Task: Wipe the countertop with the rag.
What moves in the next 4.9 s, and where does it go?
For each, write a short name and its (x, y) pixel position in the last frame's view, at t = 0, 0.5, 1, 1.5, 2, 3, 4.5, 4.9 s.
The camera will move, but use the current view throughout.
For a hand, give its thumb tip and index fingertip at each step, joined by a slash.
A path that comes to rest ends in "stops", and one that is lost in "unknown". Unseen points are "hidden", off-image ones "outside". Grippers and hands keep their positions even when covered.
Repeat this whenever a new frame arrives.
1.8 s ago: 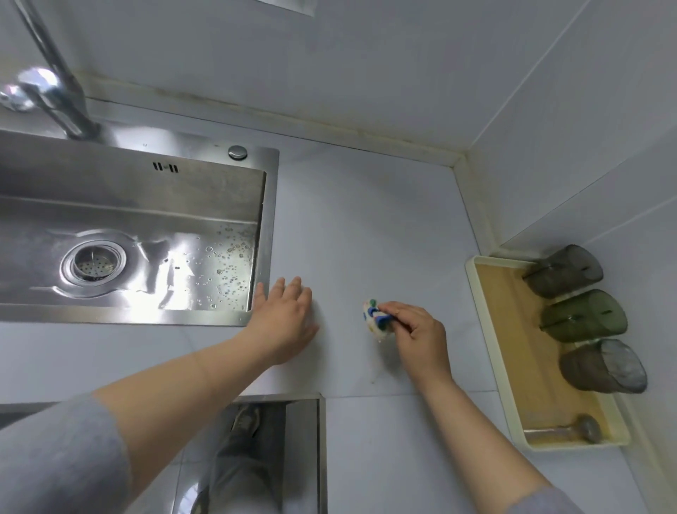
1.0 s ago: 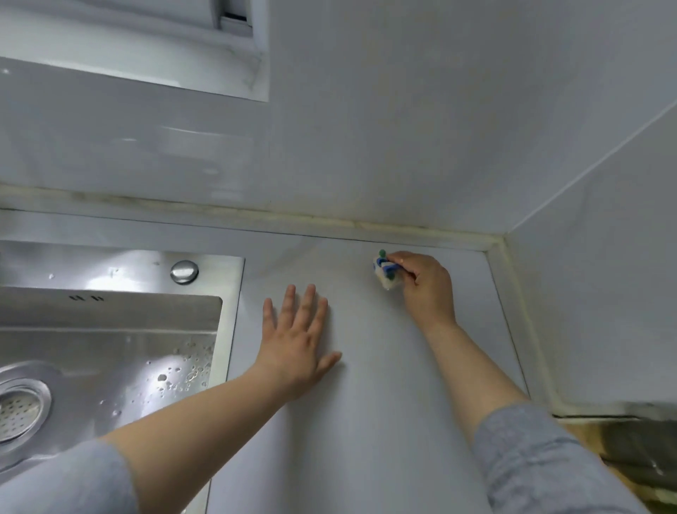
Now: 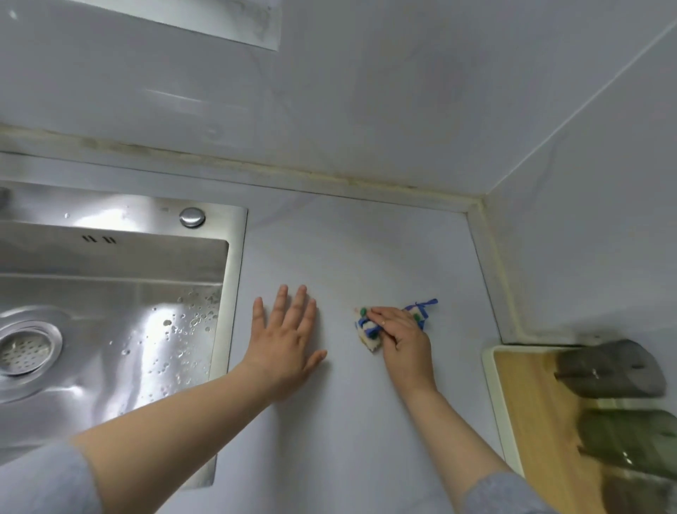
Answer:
patterned rag with blue trim: (372, 329) outside outside (404, 378) (404, 227) (402, 293) (440, 326) (422, 230)
left hand: (327, 343)/(311, 293) outside/(294, 457) outside/(290, 505) (329, 421)/(319, 359) (367, 289)/(351, 250) (367, 306)/(351, 257) (361, 382)/(351, 329) (386, 295)/(367, 249)
right hand: (382, 330)/(367, 312) outside/(370, 493) outside (421, 382)/(409, 365) (421, 231)/(406, 216) (413, 297)/(399, 279) (453, 331)/(441, 313) (434, 230)/(424, 218)

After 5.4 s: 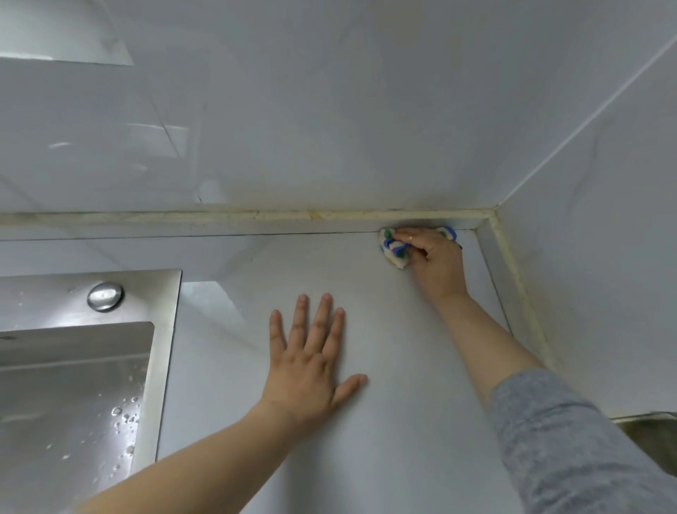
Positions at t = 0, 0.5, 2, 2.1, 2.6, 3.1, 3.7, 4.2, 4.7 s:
patterned rag with blue trim: (399, 248) (419, 358) outside outside (448, 271) (435, 244) (469, 356) (465, 366) (472, 504)
left hand: (362, 367)/(331, 321) (367, 382)/(337, 314) outside outside/(333, 467) (365, 369)/(350, 302) (368, 341)/(349, 295) (372, 340)/(355, 278) (370, 488)/(346, 419) outside/(363, 418)
right hand: (408, 247)/(395, 234) (433, 363)/(411, 342) outside outside (464, 273)/(444, 259) (451, 247)/(432, 235) (488, 364)/(469, 340) (474, 390)/(480, 375) outside/(491, 495)

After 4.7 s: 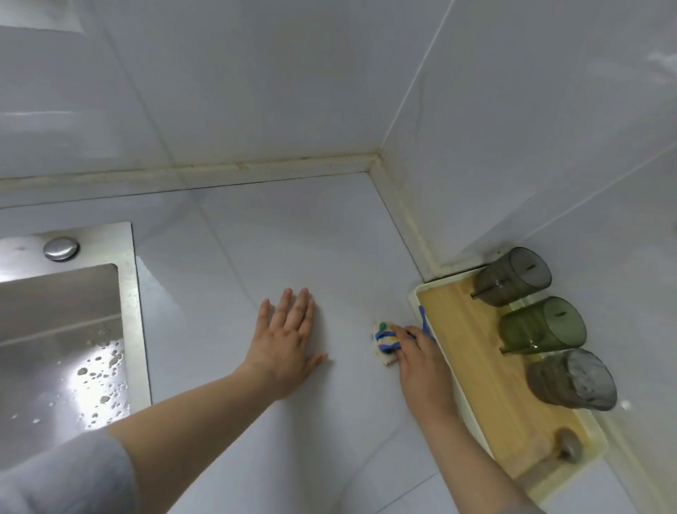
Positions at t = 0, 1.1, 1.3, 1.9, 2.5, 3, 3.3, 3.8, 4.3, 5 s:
patterned rag with blue trim: (388, 342) (404, 460) (367, 495) outside (469, 509) (469, 469) (442, 486) outside outside outside
left hand: (329, 346)/(306, 302) (323, 456)/(333, 396) (287, 504)/(307, 421) outside/(271, 457) (339, 509)/(354, 439) (378, 513)/(375, 428) (372, 502)/(378, 430) outside/(308, 480) outside/(289, 505) outside/(459, 477)
right hand: (400, 357)/(398, 331) (402, 489)/(418, 470) outside/(381, 503) outside outside (475, 484)/(481, 474) (441, 506)/(453, 491) outside outside outside

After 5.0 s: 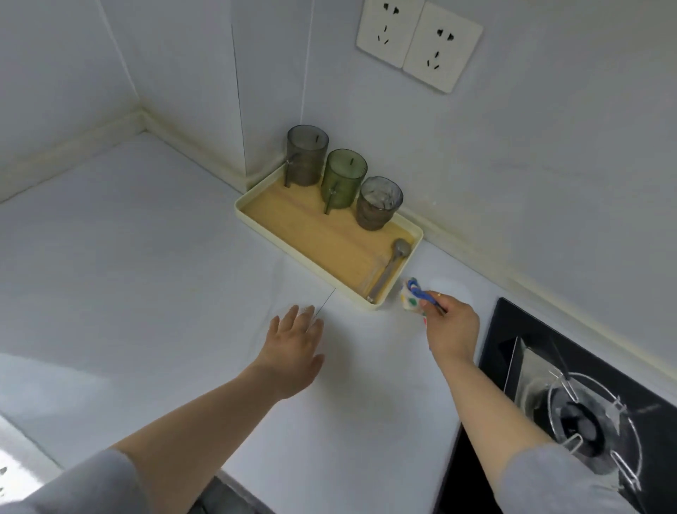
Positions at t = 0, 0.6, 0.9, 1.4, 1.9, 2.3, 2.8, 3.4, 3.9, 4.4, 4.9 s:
patterned rag with blue trim: (416, 296) (426, 244) (418, 261) (379, 323) (303, 426) (263, 508) (391, 383) (451, 267) (436, 280) (383, 376) outside
left hand: (323, 348)/(321, 312) (345, 327)/(336, 300) (347, 326)/(339, 294) (322, 330)/(329, 292) (251, 429)/(265, 382) (221, 467)/(240, 413) (298, 410)/(308, 362) (373, 358)/(369, 330) (380, 351)/(373, 324) (315, 396)/(312, 368) (279, 471)/(293, 419)
right hand: (426, 301)/(422, 292) (434, 249)/(431, 245) (421, 267)/(421, 262) (384, 330)/(381, 322) (312, 445)/(309, 419) outside/(268, 492) (405, 395)/(396, 375) (464, 271)/(459, 263) (447, 290)/(442, 276) (392, 390)/(387, 369) outside/(320, 500)

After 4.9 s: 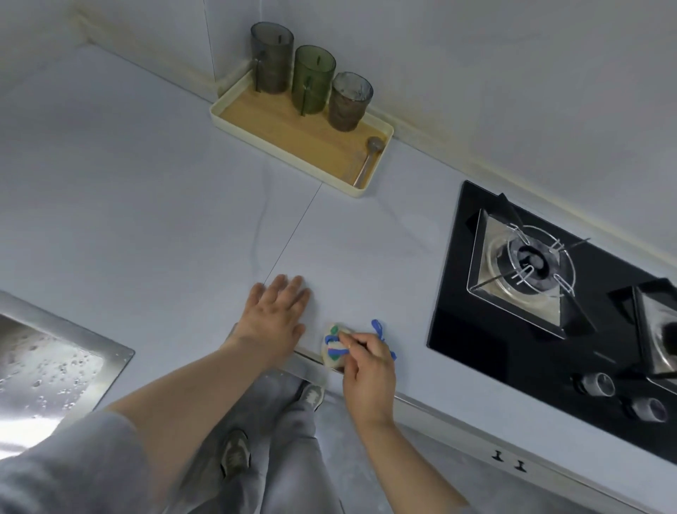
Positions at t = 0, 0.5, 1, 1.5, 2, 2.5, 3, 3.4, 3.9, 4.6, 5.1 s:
patterned rag with blue trim: (338, 347) (395, 288) (434, 183) (431, 164) (421, 199) (390, 286) (367, 365) (431, 274) (456, 175) (451, 192) (436, 228)
left hand: (303, 319)/(307, 282) (336, 292)/(333, 264) (393, 224)/(390, 204) (398, 215)/(389, 197) (398, 214)/(393, 182) (339, 308)/(327, 287) (328, 334)/(327, 292) (370, 289)/(366, 255) (412, 225)/(403, 204) (418, 221)/(405, 195) (391, 250)/(382, 230)
right hand: (352, 356)/(341, 333) (407, 295)/(399, 282) (447, 187)/(438, 179) (440, 174)/(435, 163) (431, 208)/(423, 196) (399, 300)/(394, 279) (383, 375)/(369, 354) (447, 285)/(436, 266) (471, 175)/(462, 173) (465, 195)/(455, 186) (444, 249)/(441, 236)

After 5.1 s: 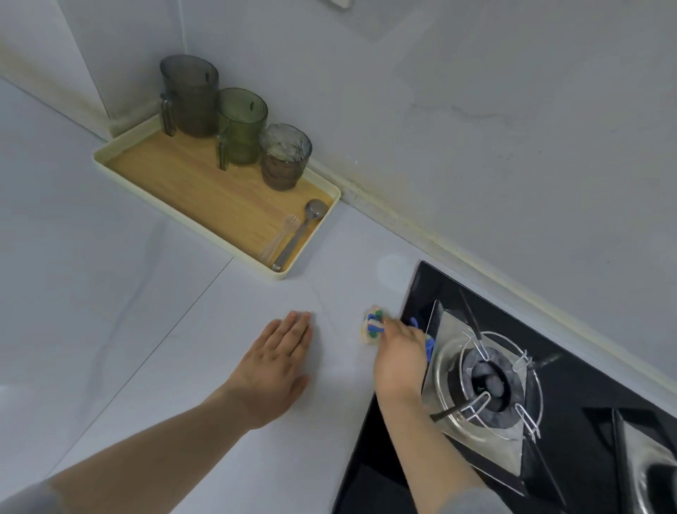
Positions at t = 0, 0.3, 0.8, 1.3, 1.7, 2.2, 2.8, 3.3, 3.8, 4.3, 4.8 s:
patterned rag with blue trim: (377, 325) (399, 332) (450, 299) (434, 297) (411, 294) (383, 336) (337, 451) (354, 391) (316, 504) outside outside
left hand: (305, 363)/(303, 328) (295, 368)/(297, 329) (356, 356)/(363, 332) (377, 350)/(389, 325) (364, 348)/(366, 315) (325, 350)/(330, 320) (253, 423)/(266, 378) (240, 463)/(250, 401) (234, 484)/(246, 404) outside/(179, 463) outside/(187, 465)
right hand: (383, 355)/(381, 339) (412, 337)/(407, 323) (461, 297)/(454, 300) (445, 297)/(437, 291) (421, 296)/(415, 285) (396, 340)/(391, 328) (344, 455)/(343, 439) (371, 388)/(368, 370) outside/(321, 505) outside outside

